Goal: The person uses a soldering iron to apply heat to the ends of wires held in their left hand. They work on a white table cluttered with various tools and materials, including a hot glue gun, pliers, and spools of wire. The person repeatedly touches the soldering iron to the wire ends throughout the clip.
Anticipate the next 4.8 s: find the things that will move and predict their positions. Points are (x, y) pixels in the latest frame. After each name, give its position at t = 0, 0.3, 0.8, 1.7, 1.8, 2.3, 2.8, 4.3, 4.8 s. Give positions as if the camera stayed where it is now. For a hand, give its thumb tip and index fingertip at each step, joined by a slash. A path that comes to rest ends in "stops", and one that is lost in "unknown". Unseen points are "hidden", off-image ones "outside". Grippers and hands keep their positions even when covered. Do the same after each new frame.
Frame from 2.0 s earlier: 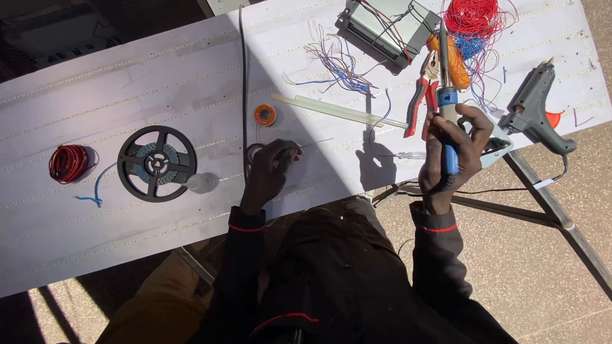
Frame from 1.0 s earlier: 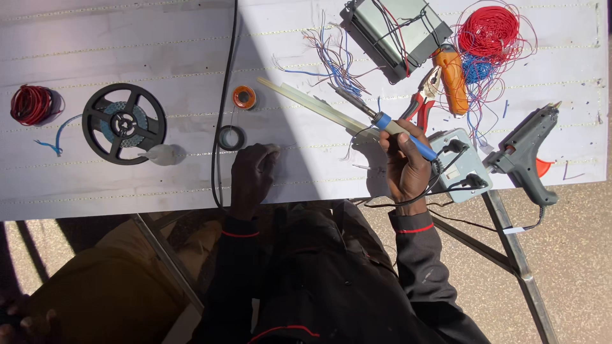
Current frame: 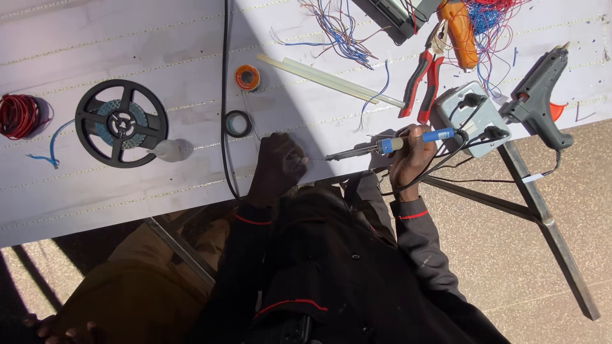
blue-handled soldering iron: (387, 146) (394, 137) (388, 130) (381, 132) (384, 131) (382, 130) stops
right hand: (420, 127)/(406, 136) (424, 116)/(411, 127) (412, 107)/(404, 118) (405, 109)/(397, 121) (409, 108)/(399, 119) (406, 105)/(397, 116) (405, 105)/(397, 114) (402, 105)/(393, 117) (400, 106)/(391, 117)

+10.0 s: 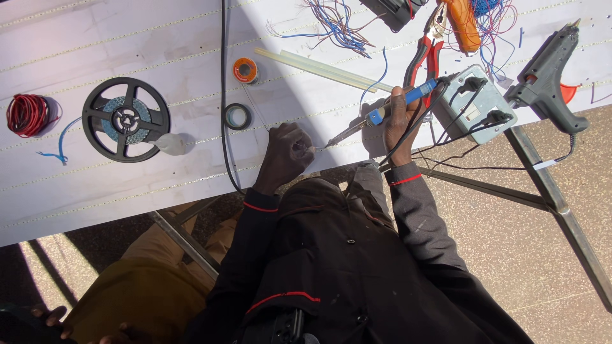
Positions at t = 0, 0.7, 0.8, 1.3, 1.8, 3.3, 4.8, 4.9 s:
blue-handled soldering iron: (376, 117) (386, 120) (386, 123) (386, 127) (389, 123) (378, 153) (380, 157) (380, 158)
right hand: (399, 88)/(392, 106) (414, 102)/(401, 118) (416, 105)/(399, 120) (414, 108)/(399, 120) (417, 115)/(402, 118) (399, 141)/(395, 149) (404, 148)/(397, 154) (405, 148)/(398, 154)

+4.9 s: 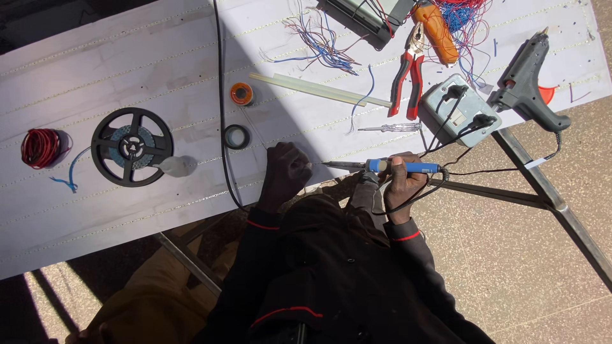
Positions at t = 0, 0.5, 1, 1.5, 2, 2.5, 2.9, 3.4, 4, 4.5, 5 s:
blue-handled soldering iron: (374, 166) (375, 166) (375, 167) (376, 168) (376, 169) (374, 167) (375, 168) (382, 167) (407, 109) (385, 124) (390, 127)
thin silver solder wire: (308, 165) (307, 165) (308, 165) (309, 165) (309, 165) (310, 164) (309, 165) (309, 164) (270, 149) (287, 153) (288, 138)
left hand: (312, 167)/(306, 167) (313, 167)/(306, 167) (313, 167)/(306, 167) (313, 167)/(307, 167) (314, 167)/(307, 167) (314, 167)/(307, 168) (315, 166)/(307, 167) (313, 165)/(308, 167) (271, 146)/(270, 147) (291, 152)/(290, 152) (287, 133)/(287, 132)
right hand: (397, 155)/(391, 162) (399, 156)/(392, 162) (398, 157)/(392, 162) (399, 160)/(392, 164) (399, 162)/(393, 166) (398, 161)/(392, 165) (398, 161)/(392, 165) (408, 159)/(400, 164) (446, 105)/(426, 104) (403, 134)/(403, 126) (408, 135)/(405, 128)

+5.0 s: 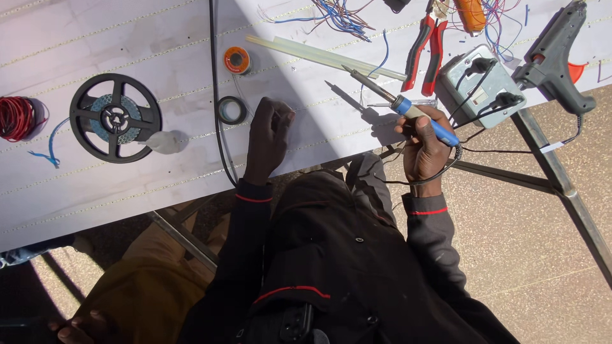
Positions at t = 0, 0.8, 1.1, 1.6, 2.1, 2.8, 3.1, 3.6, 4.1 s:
blue-handled soldering iron: (403, 106) (382, 104) (378, 111) (376, 113) stops
thin silver solder wire: (290, 116) (290, 107) (297, 110) stops
left hand: (289, 110)/(289, 109) (289, 103)/(288, 102) (296, 108)/(292, 110) (302, 113)/(296, 113) stops
right hand: (422, 116)/(419, 107) (405, 103)/(404, 100) (402, 105)/(402, 106) (398, 105)/(399, 107) (394, 105)/(396, 108) (396, 108)/(398, 110) stops

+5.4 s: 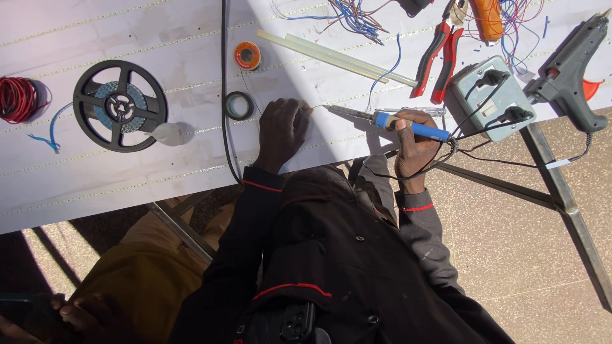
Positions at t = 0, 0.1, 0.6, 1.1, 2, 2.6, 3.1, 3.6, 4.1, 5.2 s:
blue-handled soldering iron: (382, 119) (382, 119) (381, 119) (381, 119) (381, 120) (404, 112) (406, 92) (402, 102) (385, 97) (383, 103)
thin silver solder wire: (310, 109) (310, 109) (310, 110) (311, 109) (312, 108) (301, 103) (282, 96) (306, 104) (310, 110) (312, 109)
left hand: (310, 110)/(305, 109) (310, 110)/(306, 110) (311, 109)/(306, 110) (311, 109)/(308, 109) (313, 109)/(309, 110) (301, 102)/(298, 99) (282, 98)/(279, 100) (307, 105)/(304, 107) (310, 110)/(307, 111) (313, 109)/(309, 109)
right hand: (405, 118)/(406, 117) (405, 117)/(407, 117) (402, 118)/(404, 118) (404, 119)/(405, 117) (403, 119)/(404, 118) (431, 111)/(425, 110) (439, 95)/(437, 92) (438, 86)/(426, 94) (414, 79)/(409, 88) (411, 87)/(406, 96)

